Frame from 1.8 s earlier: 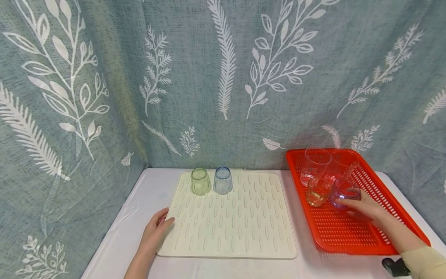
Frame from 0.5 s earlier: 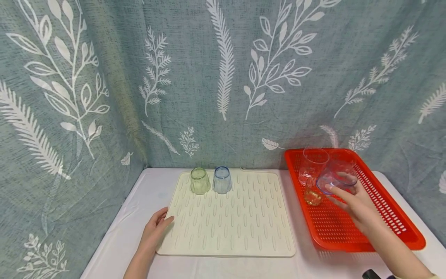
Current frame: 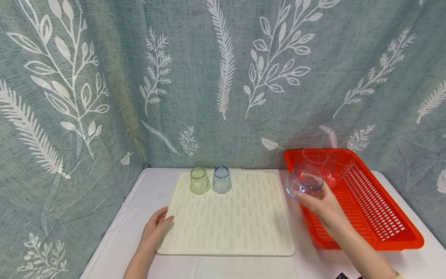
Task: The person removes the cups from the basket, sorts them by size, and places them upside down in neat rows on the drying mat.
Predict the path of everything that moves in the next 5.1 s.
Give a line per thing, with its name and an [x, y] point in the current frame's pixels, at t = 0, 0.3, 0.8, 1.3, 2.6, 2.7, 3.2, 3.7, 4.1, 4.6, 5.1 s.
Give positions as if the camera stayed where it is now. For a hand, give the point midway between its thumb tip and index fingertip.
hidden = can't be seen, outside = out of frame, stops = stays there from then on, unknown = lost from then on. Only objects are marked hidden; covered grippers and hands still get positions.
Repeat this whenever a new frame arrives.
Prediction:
small blue glass: [304, 182] [289, 189] [271, 203] [261, 213] [252, 220] [251, 221] [249, 224] [251, 221] [250, 218] [249, 218] [248, 213]
left hand: [163, 209] [163, 209] [163, 209] [164, 209] [236, 211] [239, 213] [240, 218] [232, 212] [227, 210] [226, 210] [208, 207]
right hand: [289, 182] [276, 189] [259, 202] [249, 213] [244, 219] [242, 219] [240, 222] [245, 213] [247, 212] [246, 213] [247, 208]

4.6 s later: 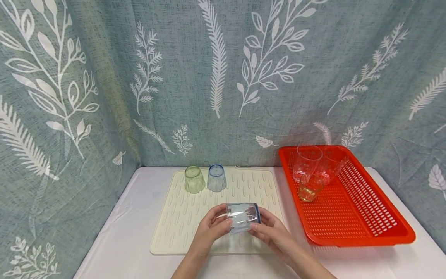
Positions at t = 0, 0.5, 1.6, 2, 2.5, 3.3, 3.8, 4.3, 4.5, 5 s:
small blue glass: [243, 217] [242, 212] [241, 185] [240, 181] [238, 178] stops
left hand: [220, 209] [203, 207] [157, 215] stops
right hand: [241, 212] [242, 207] [235, 179] [234, 175] [230, 172] [231, 173] [239, 175] [256, 177] [274, 177] [293, 177]

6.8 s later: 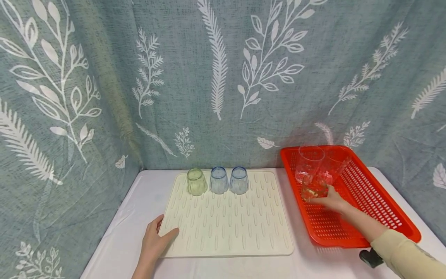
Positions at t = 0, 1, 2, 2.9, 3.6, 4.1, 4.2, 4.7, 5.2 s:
small green glass: [314, 189] [314, 190] [318, 183] [307, 184] [275, 204] [264, 214] [262, 217] [256, 220] [247, 224]
left hand: [163, 219] [163, 219] [163, 219] [162, 218] [162, 218] [168, 214] [176, 213] [218, 214] [233, 215]
right hand: [305, 190] [303, 189] [305, 182] [294, 183] [264, 204] [254, 217] [253, 218] [248, 221] [241, 223]

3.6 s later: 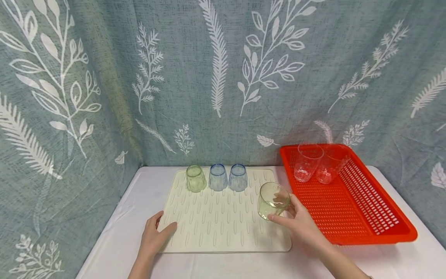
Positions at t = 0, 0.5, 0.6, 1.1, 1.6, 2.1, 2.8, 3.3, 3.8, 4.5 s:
small green glass: [273, 201] [263, 212] [260, 214] [254, 217] [245, 221] [244, 223] [245, 214] [243, 213] [241, 213] [254, 193]
left hand: [161, 214] [167, 211] [175, 210] [217, 211] [232, 212] [234, 215] [222, 205] [219, 205] [219, 208] [163, 203]
right hand: [262, 202] [252, 214] [251, 215] [246, 218] [239, 220] [237, 221] [244, 211] [243, 210] [241, 210] [252, 189]

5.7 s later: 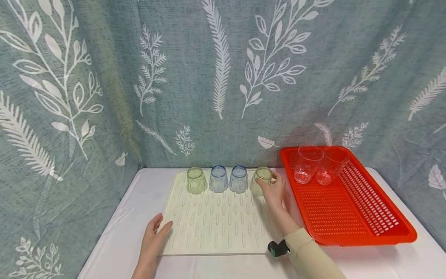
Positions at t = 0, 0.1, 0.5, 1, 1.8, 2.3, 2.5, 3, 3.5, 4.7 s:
right hand: [254, 174] [254, 175] [253, 175] [253, 173] [270, 161] [316, 139] [325, 142] [332, 159] [325, 166] [326, 161]

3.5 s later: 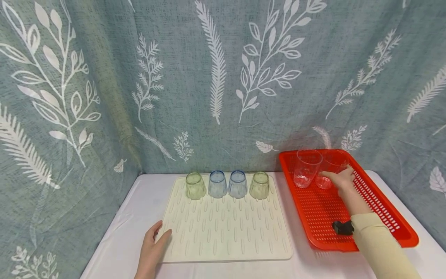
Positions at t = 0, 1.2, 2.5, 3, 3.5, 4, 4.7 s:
tall clear pink cup: [331, 170] [332, 169] [323, 141] [284, 170] [263, 192] [256, 212] [246, 219]
left hand: [158, 222] [157, 222] [158, 222] [158, 222] [158, 222] [158, 222] [198, 211]
right hand: [324, 169] [325, 164] [314, 139] [276, 164] [255, 189] [247, 207] [237, 215]

